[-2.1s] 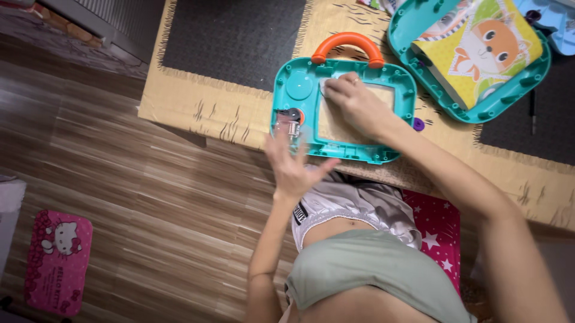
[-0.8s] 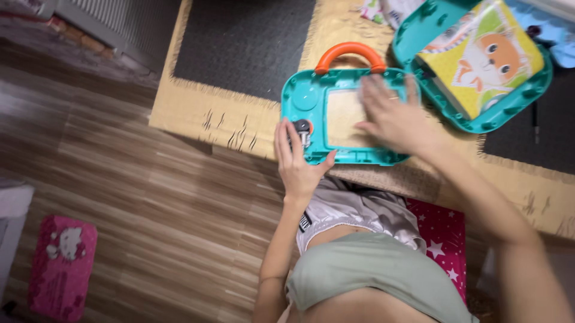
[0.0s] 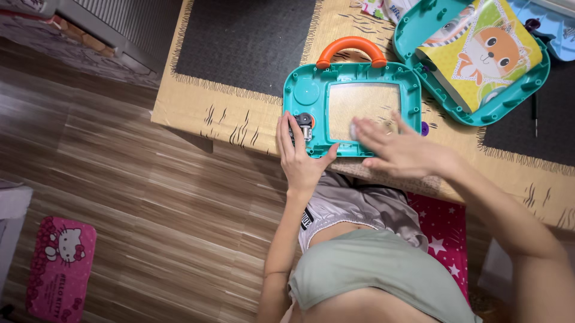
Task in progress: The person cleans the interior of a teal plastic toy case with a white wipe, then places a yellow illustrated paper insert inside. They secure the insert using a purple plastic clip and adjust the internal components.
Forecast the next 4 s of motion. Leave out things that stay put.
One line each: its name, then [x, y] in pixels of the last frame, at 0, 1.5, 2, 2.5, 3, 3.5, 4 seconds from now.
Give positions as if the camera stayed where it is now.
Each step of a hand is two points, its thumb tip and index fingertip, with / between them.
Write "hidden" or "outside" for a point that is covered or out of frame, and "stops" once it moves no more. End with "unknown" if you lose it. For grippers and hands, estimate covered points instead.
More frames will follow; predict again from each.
white wipe: [355, 131] [441, 125] stops
colorful patterned face mask: [374, 8] [386, 16] [401, 34] [431, 69] [363, 85] [334, 135] [347, 135]
left hand: [339, 142]/[291, 115] [366, 22]/[381, 13] unknown
right hand: [364, 164]/[354, 125] [460, 128]/[453, 121] [469, 71]/[496, 42] [420, 68]/[425, 60] [363, 93]/[357, 79] [355, 140]/[332, 139] [380, 143]/[356, 139]

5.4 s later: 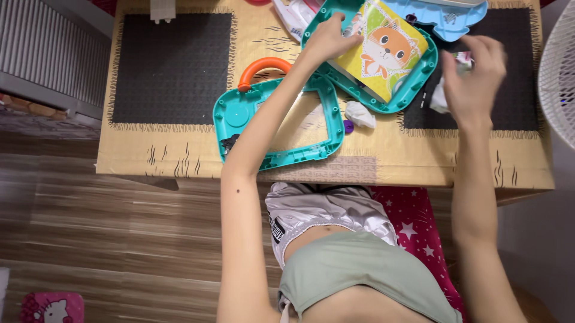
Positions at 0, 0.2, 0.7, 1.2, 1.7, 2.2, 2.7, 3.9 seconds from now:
yellow fox-illustrated paper insert: [379, 49] [379, 51] [382, 45] [322, 69] [290, 107] stops
left hand: [362, 37]/[343, 13] [366, 36]/[348, 29] [376, 17]/[372, 21] [301, 58]/[305, 54] [266, 112]/[258, 102] [266, 107]/[248, 89] [289, 129]/[286, 100] [288, 142]/[285, 122]
right hand: [448, 61]/[461, 42] [422, 28]/[429, 14] [411, 11]/[412, 2] [327, 20]/[324, 18] [295, 64]/[291, 49] [285, 72]/[283, 61] [285, 68]/[284, 65] [299, 65]/[309, 60]

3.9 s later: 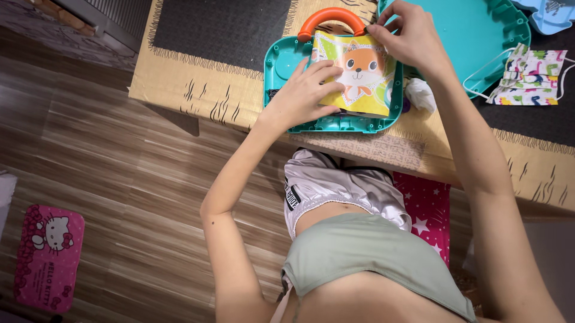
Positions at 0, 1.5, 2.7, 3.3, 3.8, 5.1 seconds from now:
left hand: [336, 112]/[341, 89] [327, 33]/[325, 17] [330, 40]/[319, 33] [332, 100]/[313, 43] [339, 113]/[336, 68] [319, 97]/[308, 65]
right hand: [372, 30]/[383, 27] [338, 29]/[341, 27] [373, 51]/[380, 33] [363, 127]/[361, 119] [379, 114]/[376, 111] [332, 123]/[325, 113]

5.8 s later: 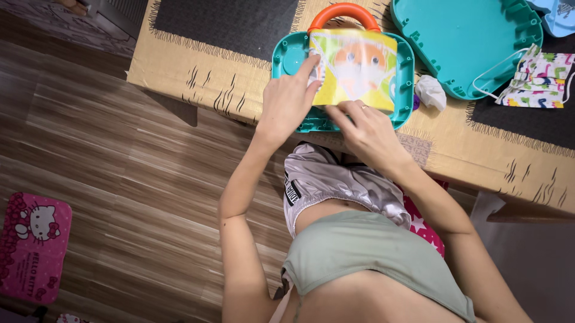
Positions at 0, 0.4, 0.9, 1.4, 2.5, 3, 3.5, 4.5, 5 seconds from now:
purple plastic roller rod: hidden hidden hidden hidden hidden [329, 107] [315, 113] [289, 111] [281, 105]
left hand: [319, 82]/[316, 55] [315, 77]/[313, 54] [348, 120]/[356, 111] [366, 118]/[366, 111] [321, 122]/[328, 116] [314, 115]/[322, 106] [307, 119]/[310, 108] [330, 109]/[324, 81] [319, 100]/[316, 73]
right hand: [344, 124]/[331, 106] [382, 126]/[382, 113] [395, 121]/[394, 111] [401, 124]/[390, 114] [396, 120]/[392, 114] [389, 116]/[389, 111] [336, 121]/[330, 114] [350, 121]/[342, 115] [343, 115]/[334, 109]

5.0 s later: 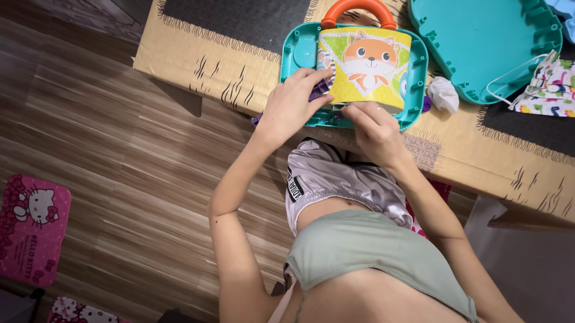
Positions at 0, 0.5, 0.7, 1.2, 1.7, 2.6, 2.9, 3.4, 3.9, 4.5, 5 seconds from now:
purple plastic roller rod: [292, 102] [312, 93] [313, 93] [406, 137] [401, 142] [390, 133] [387, 128] [399, 126] [391, 119] stops
left hand: [330, 99]/[329, 72] [332, 100]/[328, 66] [333, 101]/[329, 68] [402, 140]/[424, 119] [370, 116]/[389, 89] [372, 123]/[387, 110] [372, 119]/[383, 108] [386, 136]/[392, 118] [374, 124]/[375, 118] [384, 123]/[380, 119] [356, 80]/[359, 42]
right hand: [354, 116]/[346, 109] [341, 116]/[337, 107] [354, 124]/[352, 113] [412, 135]/[430, 102] [404, 152]/[407, 142] [393, 134]/[394, 120] [387, 149]/[387, 137] [407, 133]/[409, 123] [408, 126]/[411, 116] [409, 126]/[413, 117] [369, 105]/[385, 65]

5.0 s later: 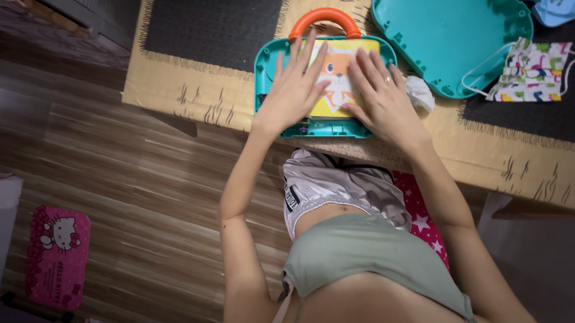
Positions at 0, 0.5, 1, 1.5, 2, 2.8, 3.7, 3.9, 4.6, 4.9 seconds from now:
left hand: [328, 82]/[326, 44] [312, 116]/[297, 54] [297, 107]/[289, 93] [300, 120]/[298, 113] [313, 120]/[316, 94] [320, 109]/[321, 94] [322, 123]/[329, 106] [323, 124]/[330, 106] [324, 123]/[331, 105] [299, 112]/[302, 94]
right hand: [345, 105]/[355, 64] [355, 107]/[355, 80] [318, 128]/[317, 120] [327, 119]/[320, 114] [334, 122]/[330, 113] [373, 104]/[378, 84] [380, 132]/[361, 117] [377, 133]/[363, 120] [382, 130]/[371, 119] [376, 127]/[375, 119]

